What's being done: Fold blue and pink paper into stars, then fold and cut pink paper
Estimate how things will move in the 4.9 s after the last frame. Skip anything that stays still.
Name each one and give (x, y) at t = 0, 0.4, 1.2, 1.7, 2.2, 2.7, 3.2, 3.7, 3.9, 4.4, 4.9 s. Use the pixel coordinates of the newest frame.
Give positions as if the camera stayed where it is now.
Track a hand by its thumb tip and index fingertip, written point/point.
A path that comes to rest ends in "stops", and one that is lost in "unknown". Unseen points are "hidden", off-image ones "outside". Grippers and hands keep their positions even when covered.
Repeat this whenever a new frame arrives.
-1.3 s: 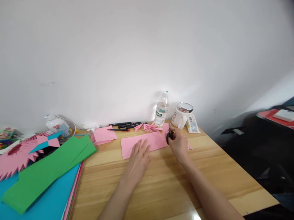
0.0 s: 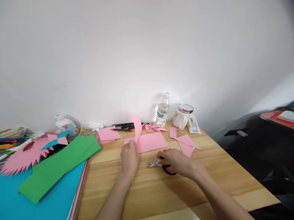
black-handled scissors: (163, 164) (169, 160) (187, 162) stops
pink paper strip: (137, 129) (134, 142) (151, 173) (156, 172) (155, 169) (155, 169) (154, 168) stops
left hand: (133, 144)/(135, 144) (135, 147)/(141, 141) (137, 194)/(140, 192) (134, 197)/(139, 183) (130, 199)/(139, 180) (134, 200)/(140, 181) stops
right hand: (170, 166)/(160, 162) (178, 159)/(174, 164) (152, 191)/(152, 189) (144, 174)/(144, 174) (145, 169)/(144, 171) (145, 167)/(145, 170) stops

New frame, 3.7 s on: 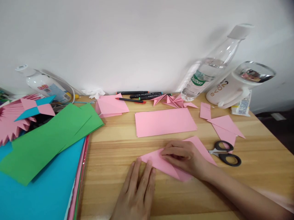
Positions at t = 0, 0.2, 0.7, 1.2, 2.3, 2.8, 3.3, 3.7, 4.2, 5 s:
left hand: (149, 193)/(154, 172) (150, 192)/(154, 172) (149, 192)/(155, 172) (149, 192)/(155, 172) (148, 184)/(150, 167) (154, 188)/(152, 164) (163, 199)/(156, 167) outside/(170, 175) outside/(167, 178) (154, 188)/(145, 161)
right hand: (165, 156)/(161, 159) (165, 156)/(161, 159) (165, 155)/(161, 159) (165, 155)/(162, 159) (165, 155)/(163, 158) (167, 155)/(165, 159) (170, 163)/(168, 166) (172, 171)/(173, 173) (166, 173)/(162, 159) (167, 171)/(162, 158)

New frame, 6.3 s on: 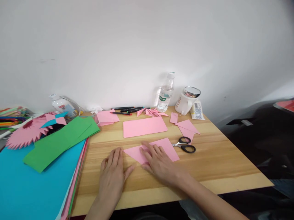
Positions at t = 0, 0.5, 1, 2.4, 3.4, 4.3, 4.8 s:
pink paper strip: (153, 152) (152, 152) (146, 158) (142, 160) stops
left hand: (132, 164)/(123, 150) (145, 173)/(141, 162) (139, 168)/(137, 159) (139, 167)/(150, 157) (143, 171)/(159, 167) (141, 169)/(158, 169) (144, 170)/(160, 167)
right hand: (144, 165)/(141, 151) (143, 168)/(142, 149) (170, 154)/(169, 147) (159, 175)/(149, 159) (171, 175)/(159, 167) (171, 169)/(165, 168) (166, 169)/(160, 166)

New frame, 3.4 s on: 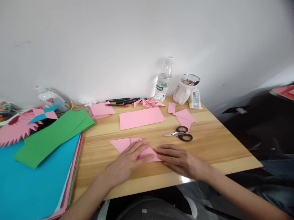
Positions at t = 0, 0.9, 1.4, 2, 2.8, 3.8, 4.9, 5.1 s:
right hand: (167, 164)/(156, 157) (168, 158)/(162, 157) (162, 158)/(157, 156) stops

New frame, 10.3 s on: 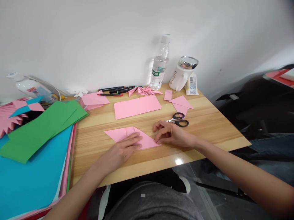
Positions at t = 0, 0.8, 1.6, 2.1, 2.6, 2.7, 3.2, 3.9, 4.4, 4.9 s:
right hand: (158, 143)/(156, 144) (159, 142)/(158, 144) (158, 149)/(147, 144) (152, 142)/(148, 143) (170, 154)/(165, 154) (171, 153)/(165, 152) (147, 135)/(146, 137) (134, 122)/(135, 125) (146, 132)/(147, 136) (166, 145)/(167, 149)

